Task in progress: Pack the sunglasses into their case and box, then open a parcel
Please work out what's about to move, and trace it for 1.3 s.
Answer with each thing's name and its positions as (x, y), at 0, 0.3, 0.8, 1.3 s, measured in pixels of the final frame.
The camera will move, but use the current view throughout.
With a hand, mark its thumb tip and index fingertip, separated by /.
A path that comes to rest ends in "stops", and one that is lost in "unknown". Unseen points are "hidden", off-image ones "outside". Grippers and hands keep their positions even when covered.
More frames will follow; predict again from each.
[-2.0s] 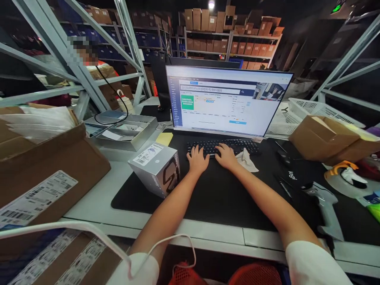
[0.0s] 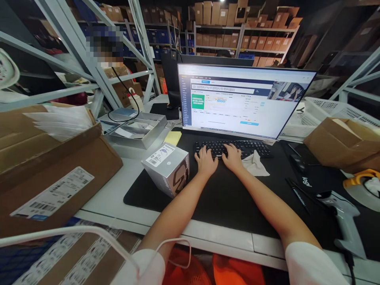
right hand: (223, 153)/(223, 145) (222, 154)/(220, 151) (224, 150)/(225, 148) (269, 154)/(270, 153)

